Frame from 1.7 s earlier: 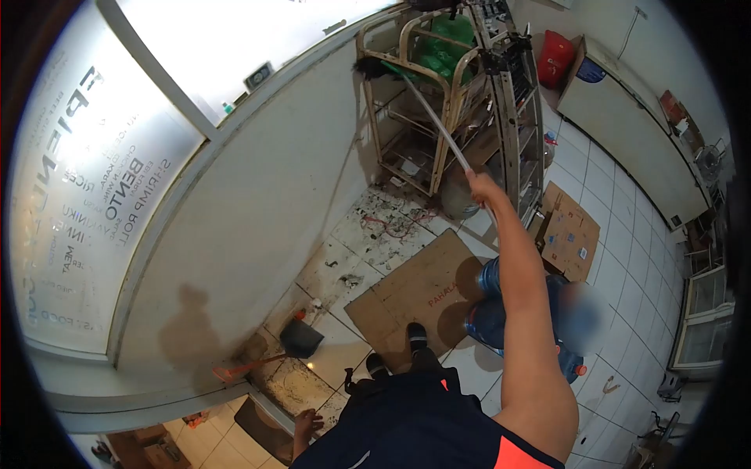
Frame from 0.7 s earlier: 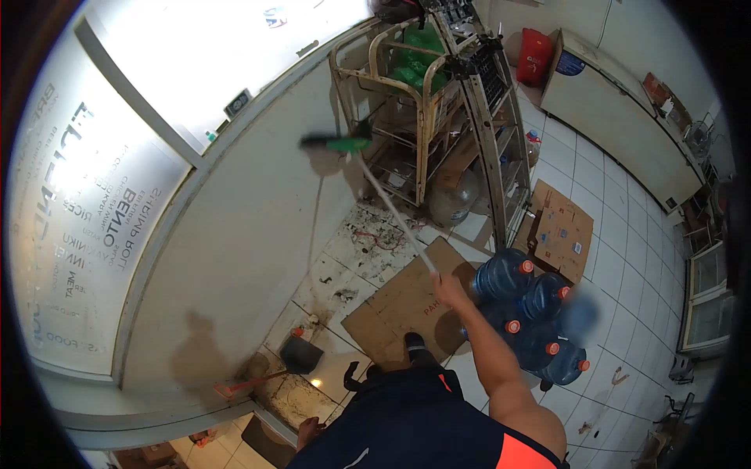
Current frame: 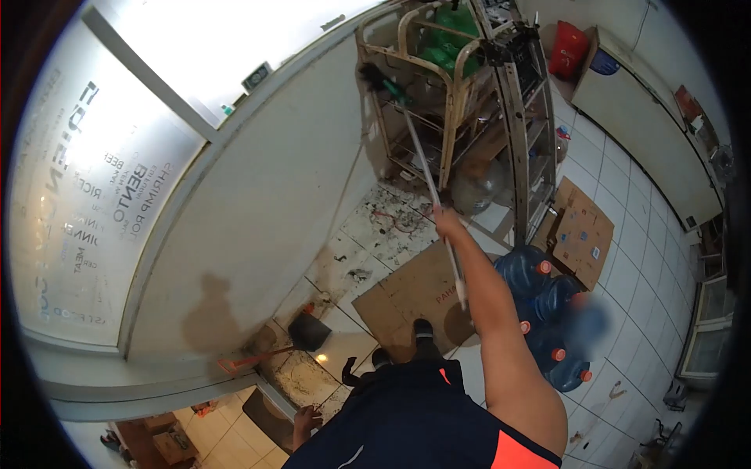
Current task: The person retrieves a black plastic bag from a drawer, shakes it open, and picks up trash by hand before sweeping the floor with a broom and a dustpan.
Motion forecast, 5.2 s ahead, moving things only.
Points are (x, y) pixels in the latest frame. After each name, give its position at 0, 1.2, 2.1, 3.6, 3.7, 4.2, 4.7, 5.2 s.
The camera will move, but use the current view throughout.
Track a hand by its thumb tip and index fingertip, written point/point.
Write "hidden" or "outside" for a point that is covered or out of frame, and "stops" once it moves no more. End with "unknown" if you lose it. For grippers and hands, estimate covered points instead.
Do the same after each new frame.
green broom with silver handle: (421, 158) (407, 260) (400, 226) (405, 228) (392, 244) (401, 251) (436, 240) (448, 233)
left hand: (310, 407)/(311, 408) (330, 418)/(331, 418) (267, 388)/(271, 393) (264, 381)/(265, 384) (265, 381)/(266, 384) (267, 368)/(266, 371) (274, 359)/(275, 362) (299, 365)/(298, 368)
right hand: (435, 205)/(435, 226) (441, 304)/(448, 315) (418, 270)/(425, 276) (402, 258)/(405, 264) (396, 282)/(400, 286) (399, 295)/(406, 306) (430, 275)/(427, 286) (452, 280)/(457, 288)

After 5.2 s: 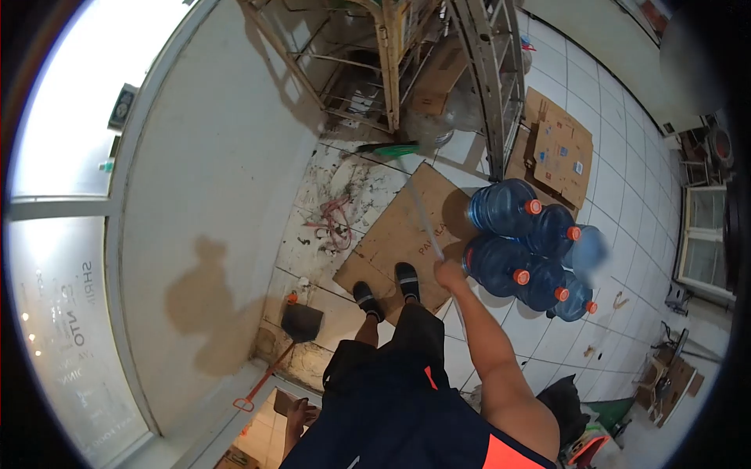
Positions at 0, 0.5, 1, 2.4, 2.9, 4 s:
green broom with silver handle: (418, 202) (364, 243) (366, 210) (343, 277) (388, 287) (303, 357)
left hand: (306, 400)/(306, 399) (316, 407)/(317, 406) (330, 425)/(332, 423) (344, 424)/(345, 422) (330, 428)/(332, 426) (233, 401)/(239, 396)
right hand: (436, 261)/(443, 265) (394, 277)/(404, 281) (400, 250)/(400, 237) (375, 308)/(375, 300) (407, 322)/(406, 318) (340, 389)/(343, 379)

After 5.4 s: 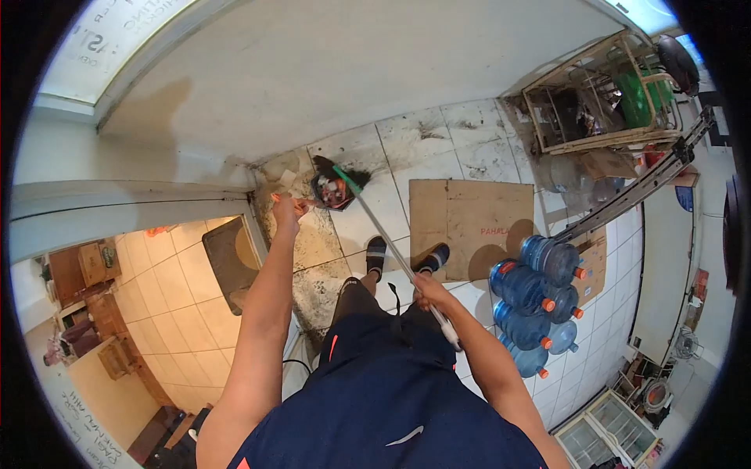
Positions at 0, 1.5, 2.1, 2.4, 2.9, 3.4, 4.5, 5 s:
green broom with silver handle: (383, 232) (297, 207) (382, 177) (445, 191) (508, 163) (498, 152) (437, 224) (445, 248)
gray dustpan with orange handle: (329, 195) (312, 264) (324, 240) (339, 219) (367, 203) (387, 202) (354, 229) (321, 238)
clump of pink string and scraps: (334, 191) (302, 262) (327, 234) (348, 210) (387, 190) (399, 193) (371, 226) (321, 245)
left hand: (289, 194)/(292, 198) (267, 347)/(272, 343) (259, 313)/(265, 309) (266, 296)/(271, 294) (294, 277)/(295, 276) (305, 295)/(308, 296) (276, 288)/(283, 286) (254, 272)/(261, 275)
right hand: (415, 276)/(410, 281) (334, 219)/(336, 214) (431, 216)/(434, 215) (487, 242)/(488, 242) (525, 238)/(523, 238) (473, 181)/(474, 181) (421, 283)/(422, 272) (424, 292)/(425, 291)

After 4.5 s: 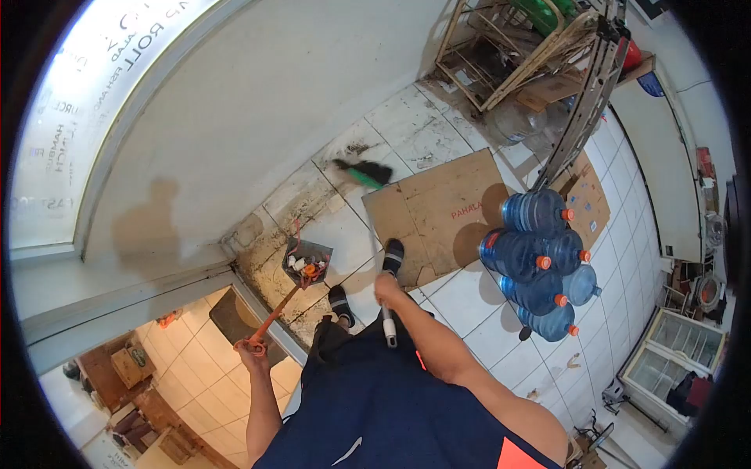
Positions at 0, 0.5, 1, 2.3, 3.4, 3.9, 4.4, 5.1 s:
green broom with silver handle: (374, 234) (376, 257) (336, 258) (295, 306) (225, 273) (319, 266) (346, 245) (351, 241)
gray dustpan with orange handle: (305, 267) (273, 295) (259, 292) (245, 294) (247, 324) (238, 327) (224, 294) (265, 263)
clump of pink string and scraps: (304, 263) (273, 293) (260, 290) (247, 295) (246, 321) (235, 324) (221, 289) (265, 259)
left hand: (241, 340)/(247, 337) (231, 332)/(237, 333) (221, 312)/(232, 316) (219, 301)/(229, 305) (245, 401)/(250, 397) (227, 392)/(230, 387) (204, 383)/(208, 379) (207, 323)/(212, 324)
right hand: (379, 296)/(378, 285) (375, 305)/(376, 303) (360, 308)/(363, 309) (338, 343)/(342, 346) (256, 265)/(259, 260) (381, 298)/(388, 291) (406, 254)/(408, 247) (392, 291)/(396, 291)

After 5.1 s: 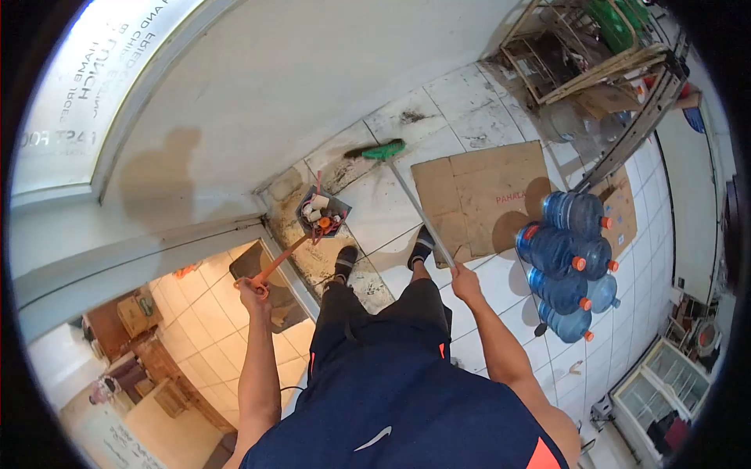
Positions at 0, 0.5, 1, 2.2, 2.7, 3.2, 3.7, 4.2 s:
green broom with silver handle: (418, 208) (375, 218) (359, 268) (326, 279) (299, 270) (323, 264) (365, 317) (368, 350)
gray dustpan with orange handle: (319, 219) (294, 214) (289, 220) (281, 221) (281, 220) (279, 221) (285, 247) (315, 291)
clump of pink string and scraps: (320, 215) (295, 210) (290, 217) (283, 217) (280, 220) (280, 219) (288, 244) (318, 288)
left hand: (244, 279)/(249, 281) (245, 212)/(252, 220) (246, 206)/(253, 212) (240, 206)/(247, 215) (245, 206)/(253, 216) (240, 206)/(247, 216) (222, 251)/(228, 254) (261, 293)/(267, 298)
right hand: (454, 266)/(456, 266) (376, 272)/(382, 269) (361, 322)/(360, 321) (344, 342)/(338, 341) (324, 320)/(321, 321) (340, 301)/(339, 306) (384, 384)/(381, 382) (386, 389)/(382, 390)

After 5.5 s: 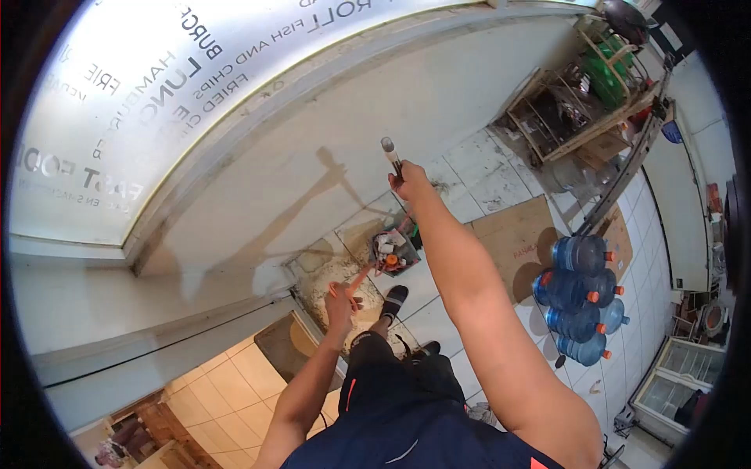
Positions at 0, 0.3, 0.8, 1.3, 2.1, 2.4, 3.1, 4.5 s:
green broom with silver handle: (406, 197) (400, 167) (417, 167) (478, 226) (478, 226) hidden hidden hidden
gray dustpan with orange handle: (391, 254) (388, 252) (414, 260) (511, 315) (565, 457) outside outside outside
clump of pink string and scraps: (390, 252) (390, 250) (455, 283) (514, 314) (566, 457) outside outside hidden
left hand: (343, 285)/(348, 287) (344, 285)/(350, 288) (363, 287)/(366, 289) (469, 315)/(464, 314) (574, 462)/(569, 462) outside (613, 440)/(609, 435) (611, 412)/(607, 406)
right hand: (402, 162)/(397, 166) (391, 142)/(383, 143) (405, 145)/(402, 150) (480, 349)/(473, 347) (554, 433)/(551, 429) outside outside outside

